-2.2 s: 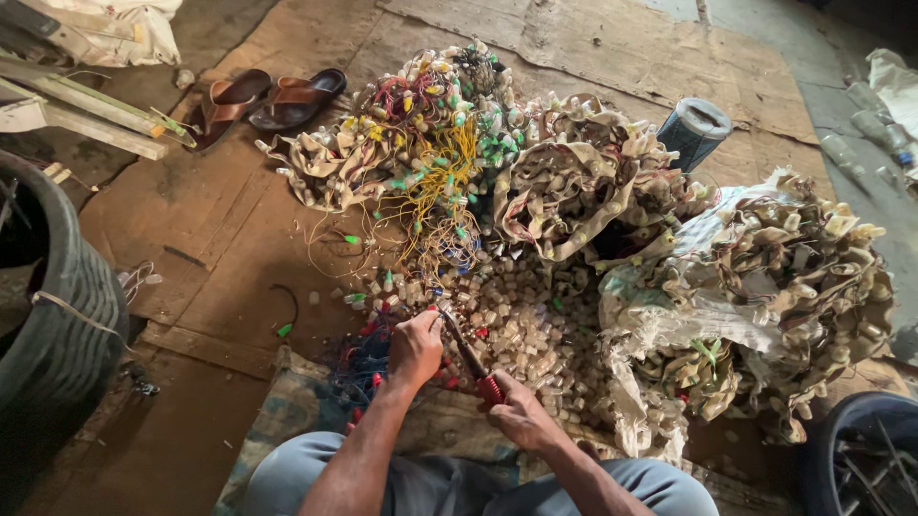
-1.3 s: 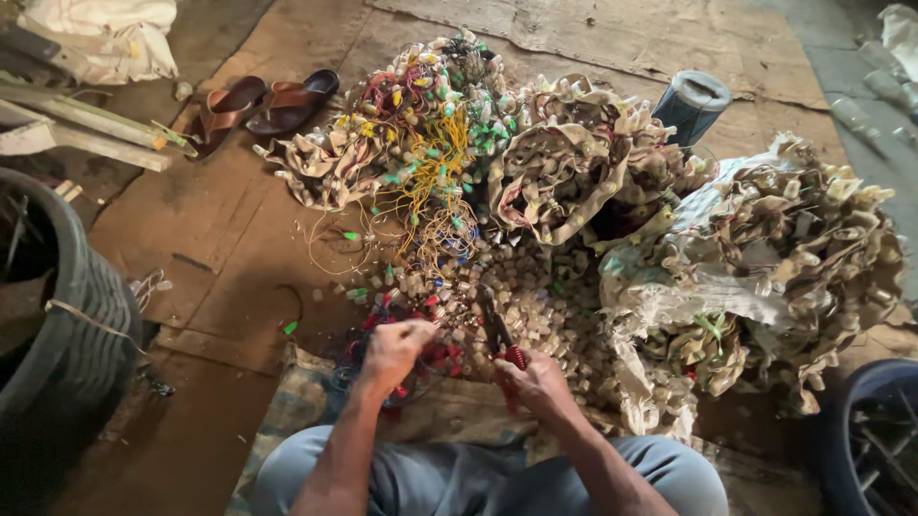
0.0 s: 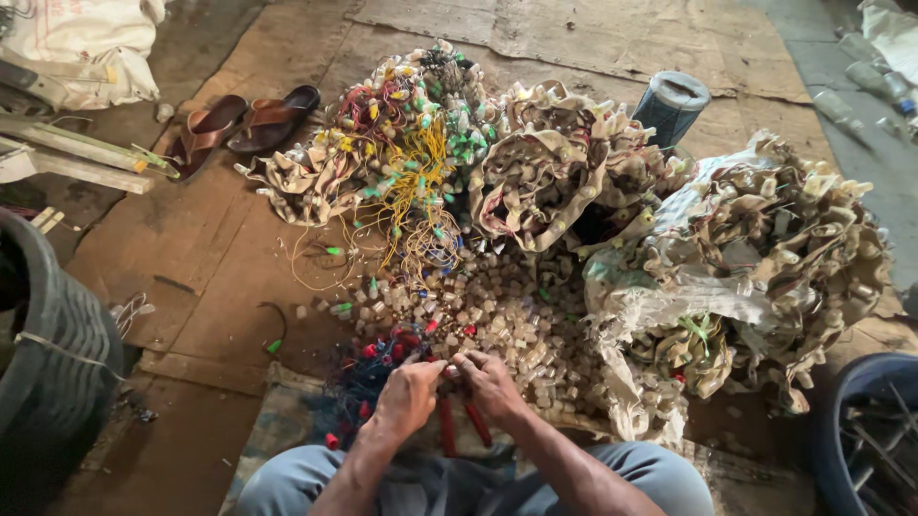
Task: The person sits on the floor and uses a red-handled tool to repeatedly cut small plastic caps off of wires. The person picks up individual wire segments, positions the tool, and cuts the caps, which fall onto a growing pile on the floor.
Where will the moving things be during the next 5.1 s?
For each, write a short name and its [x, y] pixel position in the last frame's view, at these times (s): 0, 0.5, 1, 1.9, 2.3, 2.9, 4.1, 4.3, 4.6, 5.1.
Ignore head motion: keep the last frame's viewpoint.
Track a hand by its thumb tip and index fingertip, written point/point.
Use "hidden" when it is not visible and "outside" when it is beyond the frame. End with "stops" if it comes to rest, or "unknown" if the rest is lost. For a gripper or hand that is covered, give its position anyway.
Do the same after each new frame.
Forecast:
red-handled cutting pliers: [458, 404] [458, 404] [458, 404] [458, 404] [458, 404] [482, 353] [448, 357] [447, 358] [451, 369] [468, 347]
bunch of blue wires with red caps: [379, 378] [371, 370] [370, 371] [365, 371] [361, 374] stops
left hand: [432, 385]/[443, 364] [434, 344]/[435, 344] [437, 349]/[437, 346] [436, 344]/[434, 322] [425, 327]/[424, 324] [409, 317]/[407, 315] [420, 325]/[420, 322] [422, 323]/[420, 321] [424, 332]/[422, 339] [412, 323]/[406, 322]
right hand: [453, 355]/[447, 365] [452, 342]/[453, 331] [454, 334]/[451, 336] [456, 331]/[454, 337] [466, 394]/[475, 392] [481, 390]/[480, 376] [442, 381]/[451, 394] [442, 381]/[447, 389] [465, 372]/[457, 372] [466, 360]/[467, 370]

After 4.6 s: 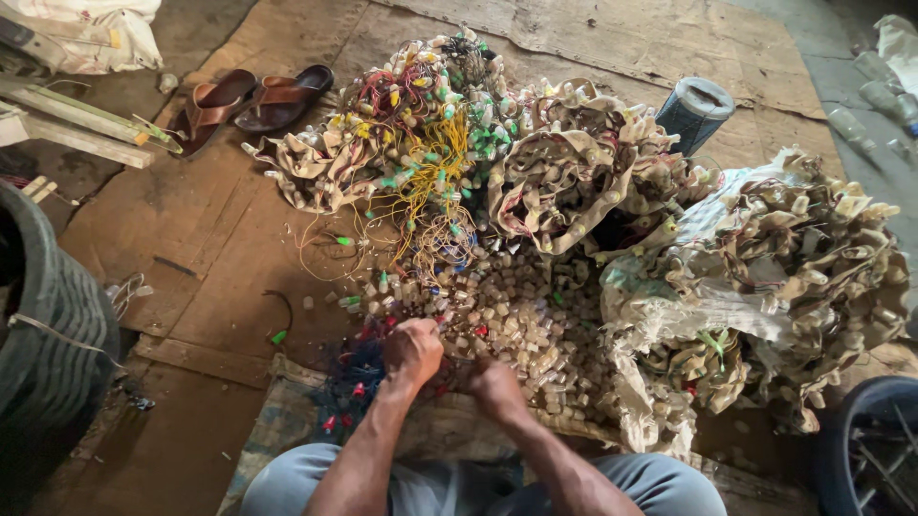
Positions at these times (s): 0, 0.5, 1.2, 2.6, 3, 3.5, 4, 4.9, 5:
red-handled cutting pliers: [466, 367] [489, 348] [476, 391] [464, 421] [464, 421] [464, 421] [464, 421] [483, 383] [478, 394]
bunch of blue wires with red caps: [367, 370] [370, 365] [370, 360] [388, 369] [381, 368] [382, 369] [360, 375] stops
left hand: [440, 328]/[437, 334] [429, 318]/[422, 316] [427, 335]/[424, 330] [460, 358]/[457, 359] [458, 349]/[454, 350] [445, 359]/[447, 335] [429, 359]/[432, 341] [428, 332]/[428, 332] [426, 330]/[426, 328]
right hand: [479, 370]/[469, 369] [483, 360]/[484, 369] [477, 384]/[486, 391] [473, 354]/[468, 354] [508, 339]/[509, 319] [460, 356]/[456, 357] [467, 347]/[464, 354] [495, 414]/[489, 402] [497, 429]/[490, 412]

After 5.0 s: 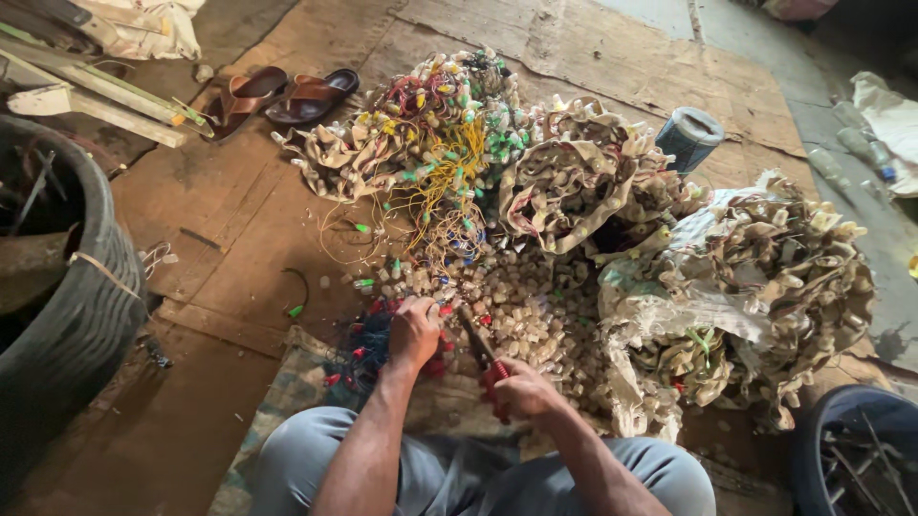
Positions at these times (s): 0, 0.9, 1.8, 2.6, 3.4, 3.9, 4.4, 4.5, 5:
red-handled cutting pliers: [485, 358] [472, 350] [484, 377] [487, 394] stops
bunch of blue wires with red caps: [376, 341] [377, 342] [373, 344] [388, 338] [390, 337] [391, 336] [390, 337] [393, 335] [405, 330]
left hand: [435, 305]/[434, 304] [442, 312]/[441, 312] [426, 316]/[427, 317] [448, 336]/[451, 329] [449, 339]/[451, 336] [451, 340]/[452, 337] [454, 339]/[454, 336] [452, 339]/[458, 331] [456, 347]/[465, 326]
right hand: [496, 398]/[491, 383] [473, 373]/[479, 370] [483, 387]/[486, 394] [472, 329]/[464, 337] [470, 335]/[469, 325] [475, 333]/[469, 328] [491, 333]/[489, 312] [481, 332]/[480, 317] [467, 335]/[465, 334]

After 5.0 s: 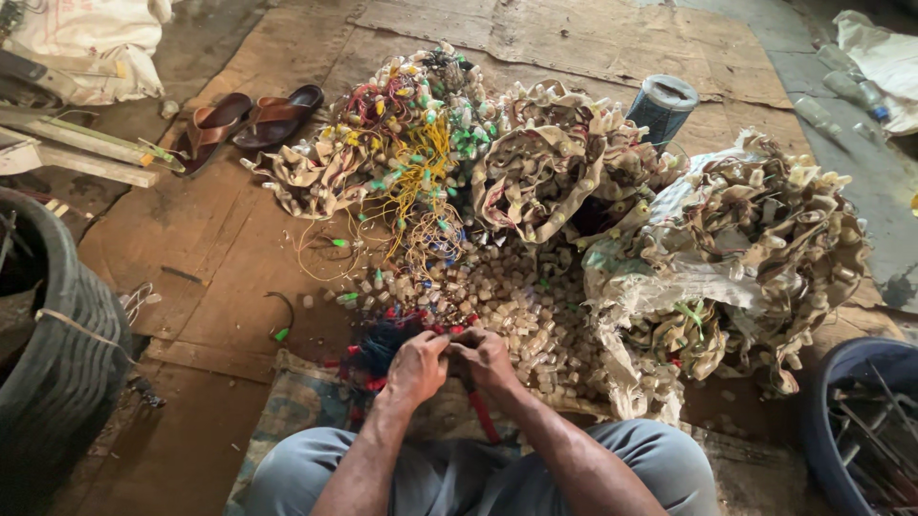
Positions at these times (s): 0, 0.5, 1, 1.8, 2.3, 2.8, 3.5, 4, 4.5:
red-handled cutting pliers: [476, 398] [476, 398] [476, 407] [464, 360] [465, 342] [458, 358] [456, 356] [454, 365] [452, 356]
bunch of blue wires with red caps: [387, 347] [372, 359] stops
left hand: [441, 357]/[448, 335] [437, 351]/[443, 343] [439, 341]/[436, 344] [418, 317]/[416, 315] [420, 318]/[417, 316] [419, 317]/[418, 315] [423, 322]/[422, 322] [422, 319]/[422, 316] [426, 322]/[425, 329]
right hand: [450, 344]/[449, 343] [453, 343]/[448, 343] [483, 391]/[490, 396] [468, 374]/[465, 387] [468, 369]/[464, 374] [461, 388]/[468, 390] [461, 386]/[471, 387] [450, 374]/[460, 395] [453, 369]/[456, 375]

